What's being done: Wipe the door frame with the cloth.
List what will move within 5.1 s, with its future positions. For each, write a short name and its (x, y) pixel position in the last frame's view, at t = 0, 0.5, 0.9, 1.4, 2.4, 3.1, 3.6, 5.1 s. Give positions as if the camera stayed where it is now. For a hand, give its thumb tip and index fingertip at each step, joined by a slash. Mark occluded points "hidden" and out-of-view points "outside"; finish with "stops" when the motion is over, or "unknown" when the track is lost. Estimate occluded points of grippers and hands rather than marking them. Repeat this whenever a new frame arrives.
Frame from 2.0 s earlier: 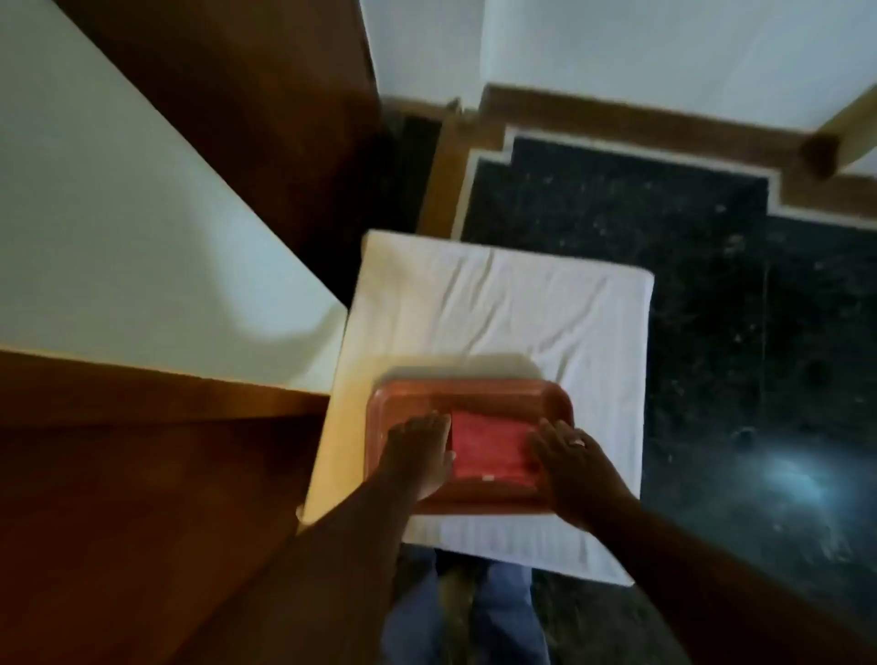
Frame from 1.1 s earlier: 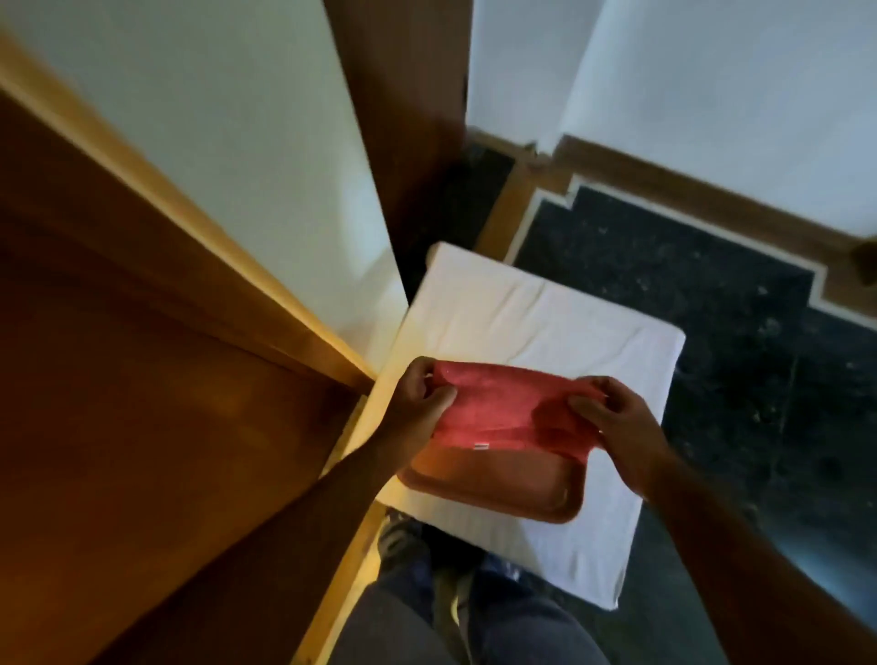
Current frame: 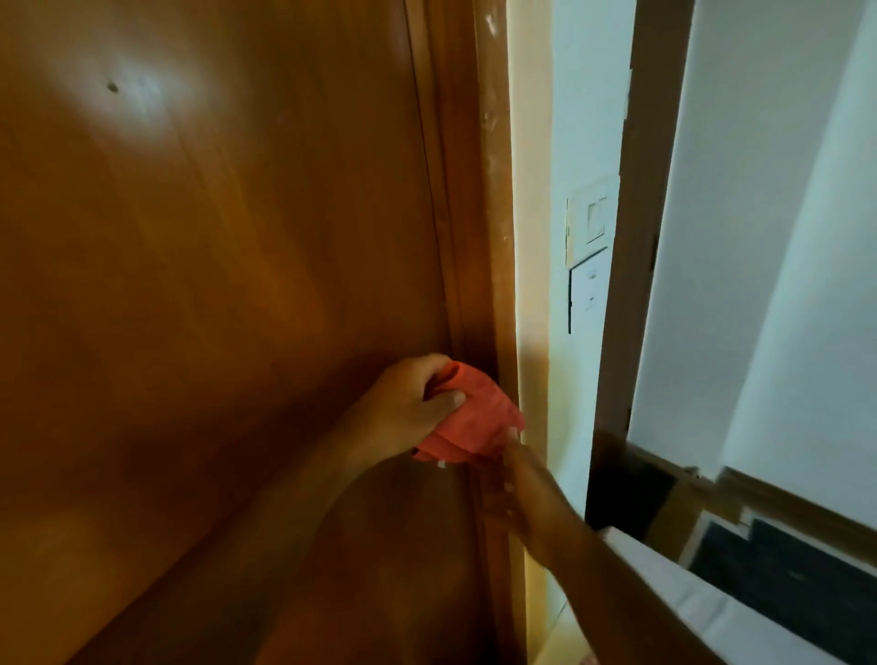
red cloth: (466, 414) (489, 319) (457, 320) (460, 290) outside outside outside outside
left hand: (463, 389)/(470, 383) (443, 318)/(443, 304) (428, 307)/(419, 293) outside outside outside outside unknown
right hand: (503, 428)/(485, 438) (486, 314)/(550, 292) (440, 293)/(514, 264) (421, 283)/(493, 216) outside outside outside unknown

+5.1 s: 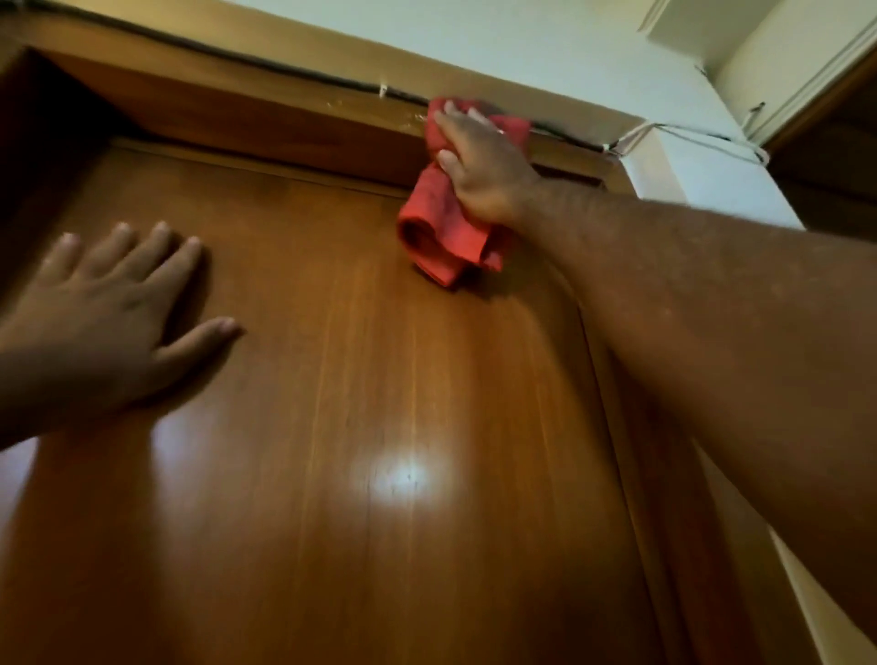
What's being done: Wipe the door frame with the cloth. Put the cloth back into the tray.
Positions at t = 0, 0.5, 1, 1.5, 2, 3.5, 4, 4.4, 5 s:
red cloth: (452, 195) (385, 172) (452, 189) (164, 140) (538, 202) outside hidden hidden hidden
left hand: (230, 326)/(191, 247) (205, 318)/(178, 234) (199, 318)/(175, 237) (190, 315)/(168, 234) (251, 339)/(215, 253) (530, 571)/(487, 473) unknown
right hand: (450, 149)/(448, 106) (368, 147)/(375, 89) (440, 165)/(458, 111) (142, 118)/(81, 22) (520, 194)/(521, 142) outside unknown

